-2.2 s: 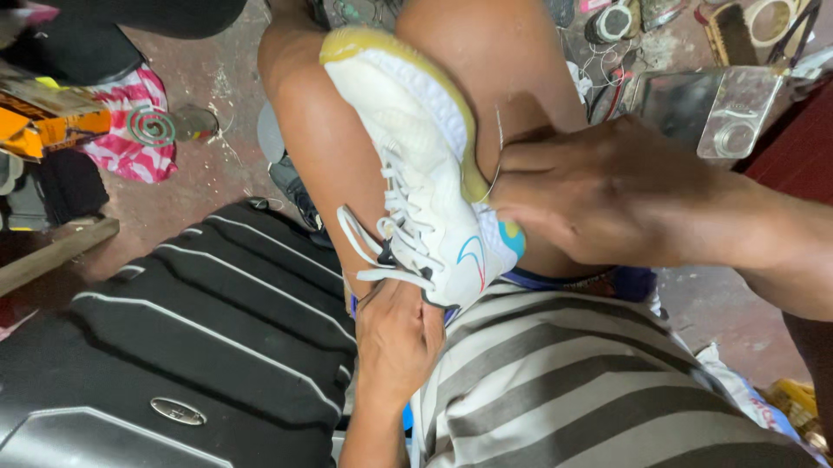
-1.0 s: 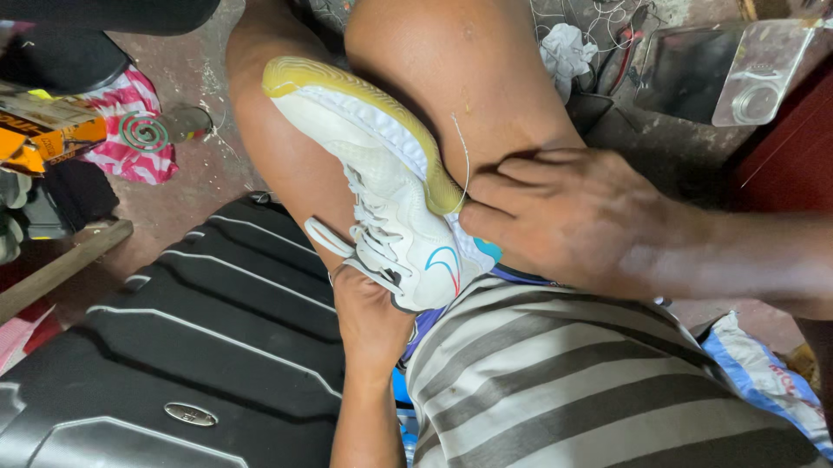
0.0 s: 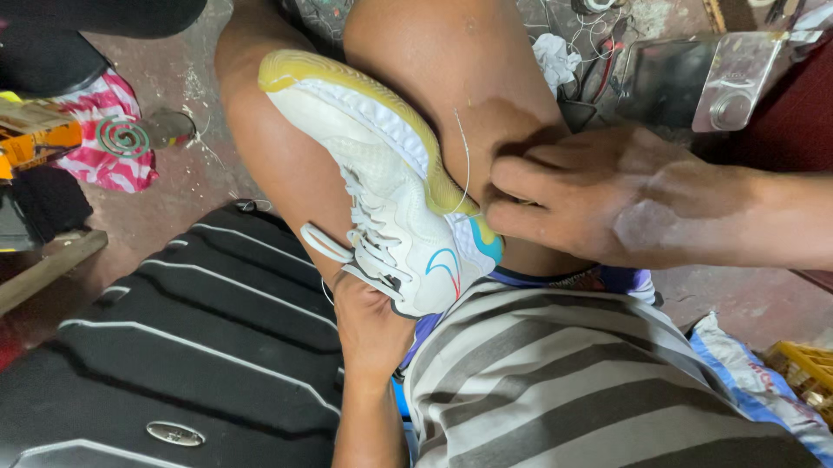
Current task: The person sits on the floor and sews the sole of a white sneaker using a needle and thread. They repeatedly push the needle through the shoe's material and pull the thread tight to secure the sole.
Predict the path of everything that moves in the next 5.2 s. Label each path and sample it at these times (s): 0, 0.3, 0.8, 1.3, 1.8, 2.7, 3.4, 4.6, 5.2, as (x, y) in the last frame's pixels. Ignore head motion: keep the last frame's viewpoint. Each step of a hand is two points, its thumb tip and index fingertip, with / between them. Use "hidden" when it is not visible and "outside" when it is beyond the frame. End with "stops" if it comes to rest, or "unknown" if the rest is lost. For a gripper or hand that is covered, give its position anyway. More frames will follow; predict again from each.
white sneaker with gum sole: (392, 183) (394, 184) (391, 190) (392, 191) (389, 184) (404, 195) stops
wooden-handled sewing awl: (479, 214) (491, 213) (505, 187) (531, 206) (520, 221) (541, 207) (549, 225) (540, 223) (530, 220)
white sewing thread: (467, 164) (468, 165) (469, 185) (468, 195) (474, 206) (465, 215) (485, 222) (464, 242) (471, 245)
left hand: (429, 271)/(421, 255) (433, 273)/(423, 254) (430, 272)/(424, 255) (367, 342)/(363, 319) (484, 226)/(475, 209) (426, 269)/(414, 240) (470, 248)/(468, 179) (495, 270)/(444, 205) (461, 275)/(414, 229)
right hand: (537, 224)/(504, 211) (523, 210)/(497, 206) (493, 229)/(554, 166) (537, 228)/(559, 196) (531, 241)/(554, 206) (555, 213)/(559, 193) (506, 239)/(505, 226) (488, 243)/(465, 222) (506, 233)/(507, 220)

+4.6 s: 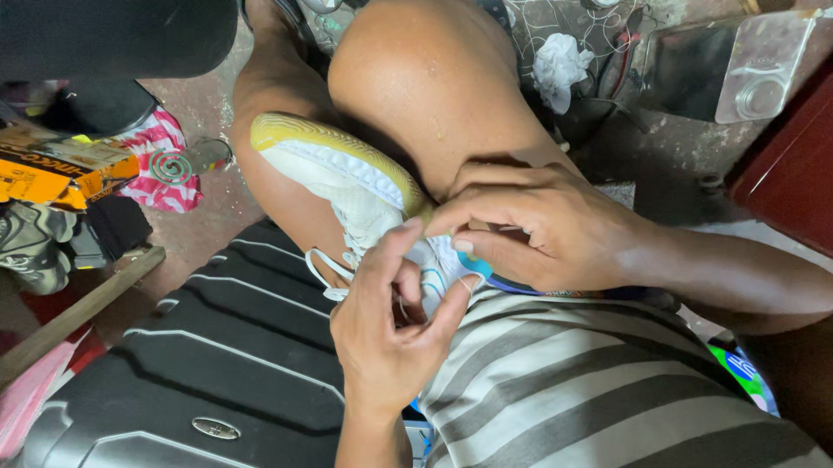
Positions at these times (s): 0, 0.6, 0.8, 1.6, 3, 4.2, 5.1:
wooden-handled sewing awl: (508, 231) (504, 228) (522, 268) (491, 218) hidden hidden (484, 249)
white sewing thread: (436, 254) (446, 254) (454, 270) (436, 239) (453, 234) (446, 205) (438, 201)
left hand: (471, 278)/(411, 221) (437, 283)/(388, 243) (455, 284)/(413, 225) (469, 298)/(424, 252) (475, 272)/(430, 203) (404, 294)/(392, 300) (386, 299)/(388, 303)
right hand: (459, 253)/(435, 234) (482, 241)/(481, 229) (487, 279)/(478, 269) (442, 215)/(443, 205) (491, 295)/(446, 206) (491, 245)/(446, 210) (456, 290)/(444, 173)

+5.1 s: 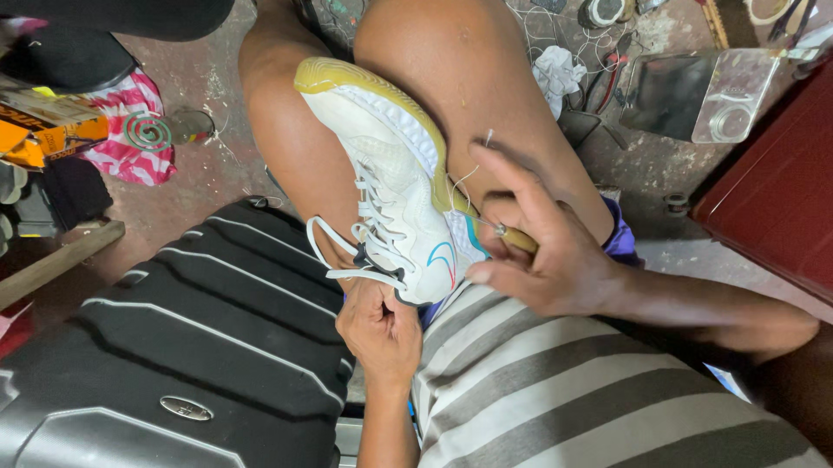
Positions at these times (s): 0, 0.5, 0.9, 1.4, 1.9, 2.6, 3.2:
white sneaker with gum sole: (401, 182) (405, 186) (401, 180) (397, 188) (394, 193) (398, 189) (425, 175)
wooden-handled sewing awl: (509, 234) (502, 230) (506, 228) hidden hidden (505, 211) hidden
white sewing thread: (458, 186) (349, 308) (479, 192) (469, 207) (493, 227) hidden hidden
left hand: (396, 281)/(397, 285) (299, 321)/(311, 351) (396, 286)/(392, 286) (413, 276)/(404, 277) (394, 282)/(399, 284) (403, 283)/(406, 265) (424, 271)/(408, 303)
right hand: (476, 273)/(476, 155) (448, 275)/(459, 156) (463, 279)/(485, 148) (532, 249)/(508, 182) (512, 227)/(507, 219) (490, 222)/(499, 243) (460, 213)/(467, 214)

